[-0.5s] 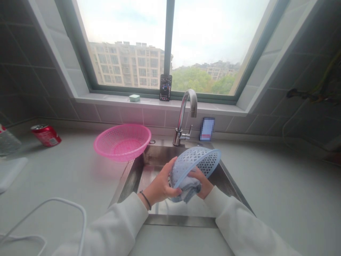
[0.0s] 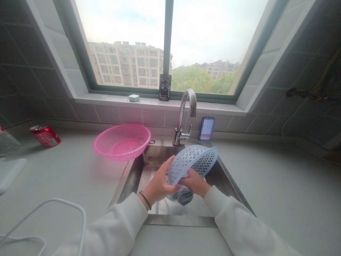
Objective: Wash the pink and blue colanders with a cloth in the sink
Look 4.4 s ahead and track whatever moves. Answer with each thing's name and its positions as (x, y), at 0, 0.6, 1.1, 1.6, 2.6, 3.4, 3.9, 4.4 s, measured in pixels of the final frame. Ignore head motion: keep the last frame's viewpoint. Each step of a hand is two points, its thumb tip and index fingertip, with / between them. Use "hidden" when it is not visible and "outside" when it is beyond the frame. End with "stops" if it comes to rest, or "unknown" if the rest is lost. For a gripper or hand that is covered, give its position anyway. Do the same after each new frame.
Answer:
blue plastic colander: (192, 165) (190, 170) (191, 169) (190, 168) (194, 168) (193, 169) (194, 172) (191, 171)
gray-blue cloth: (184, 195) (188, 191) (192, 186) (187, 196) (191, 185) (190, 184) (194, 179) (198, 176)
left hand: (184, 187)/(175, 156) (184, 196)/(176, 158) (183, 195)/(177, 159) (183, 197)/(177, 159) (183, 194)/(177, 162) (181, 194)/(176, 161) (184, 192)/(178, 163) (183, 184)/(175, 160)

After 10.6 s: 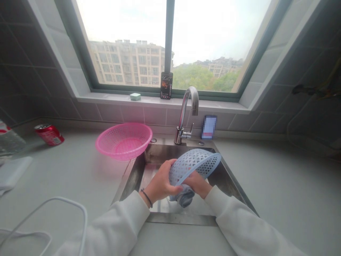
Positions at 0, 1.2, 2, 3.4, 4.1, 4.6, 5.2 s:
gray-blue cloth: (185, 196) (187, 187) (188, 186) (189, 185) (186, 190) (189, 184) (188, 185)
right hand: (177, 179)/(175, 168) (180, 174)/(177, 164) (182, 171)/(179, 164) (182, 173)/(178, 166) (178, 174)/(175, 167) (182, 170)/(178, 164) (182, 170)/(177, 164)

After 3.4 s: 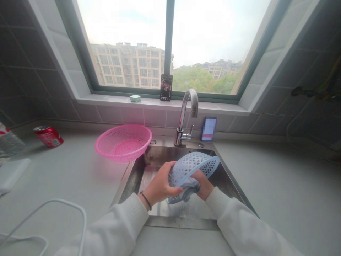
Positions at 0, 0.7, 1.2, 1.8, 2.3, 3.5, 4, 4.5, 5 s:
gray-blue cloth: (189, 188) (186, 193) (189, 187) (188, 188) hidden (185, 196) (197, 179) (194, 181) (193, 181)

